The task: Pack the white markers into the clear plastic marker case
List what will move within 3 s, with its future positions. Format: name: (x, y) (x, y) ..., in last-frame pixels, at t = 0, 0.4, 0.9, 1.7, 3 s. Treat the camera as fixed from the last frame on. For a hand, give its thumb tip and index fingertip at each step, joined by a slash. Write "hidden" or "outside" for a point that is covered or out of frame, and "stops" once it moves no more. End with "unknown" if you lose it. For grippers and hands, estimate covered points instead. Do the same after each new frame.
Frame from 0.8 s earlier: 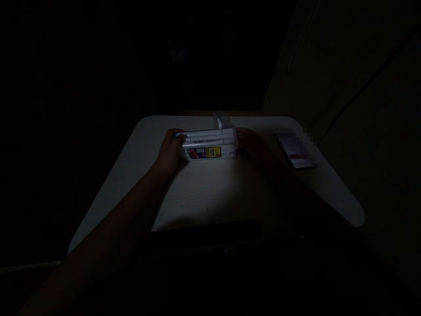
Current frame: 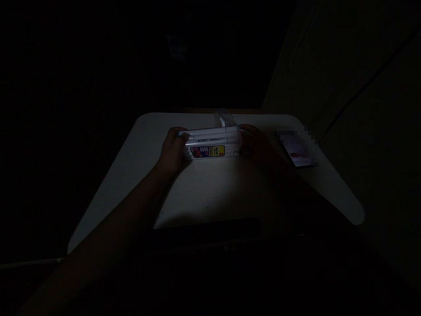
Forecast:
left hand: (188, 133)/(185, 133) (182, 135)/(180, 132) stops
right hand: (235, 136)/(237, 129) (239, 137)/(239, 132) (233, 142)/(238, 137) (231, 142)/(236, 136) (235, 134)/(235, 141)

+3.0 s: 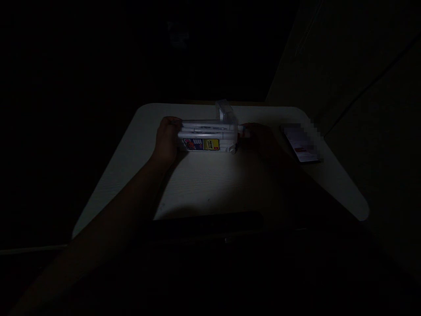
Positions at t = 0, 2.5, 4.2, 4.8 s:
clear plastic marker case: (208, 136) (201, 139) hidden (195, 137)
bunch of white markers: hidden (220, 130) (258, 121) (261, 126)
right hand: (237, 126)/(237, 134) (246, 141)/(238, 141) (260, 134)/(253, 129) (238, 146)/(238, 139)

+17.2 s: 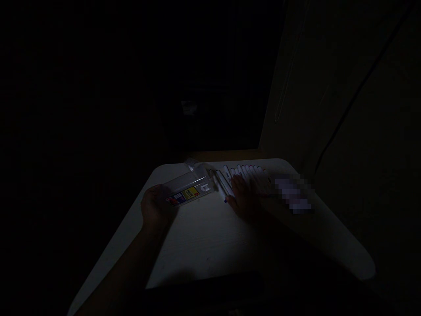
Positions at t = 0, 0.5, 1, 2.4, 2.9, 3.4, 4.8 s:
clear plastic marker case: (187, 189) hidden hidden hidden (191, 175) (193, 176) (197, 184)
right hand: (226, 197)/(227, 182) (217, 205)/(219, 192) (216, 200)/(213, 188) (223, 197)/(219, 192) (224, 198)/(223, 196) (232, 184)/(230, 182) (235, 181)/(234, 176)

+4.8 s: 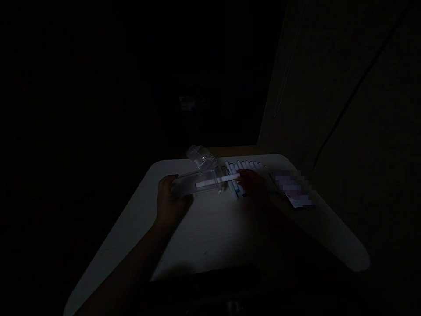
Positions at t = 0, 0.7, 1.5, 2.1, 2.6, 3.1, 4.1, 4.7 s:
white marker: (218, 180) (203, 183) (202, 183) (201, 183) (198, 185) hidden hidden hidden
white marker: (232, 183) (232, 183) (244, 174) (245, 169) (225, 178) (214, 183) (202, 185) (201, 185)
right hand: (237, 178)/(236, 172) (236, 183)/(232, 180) (246, 174)/(244, 171) (271, 159)/(270, 157) (246, 171)/(247, 167) (238, 182)/(230, 173) (234, 191)/(235, 185) (232, 188)/(235, 187)

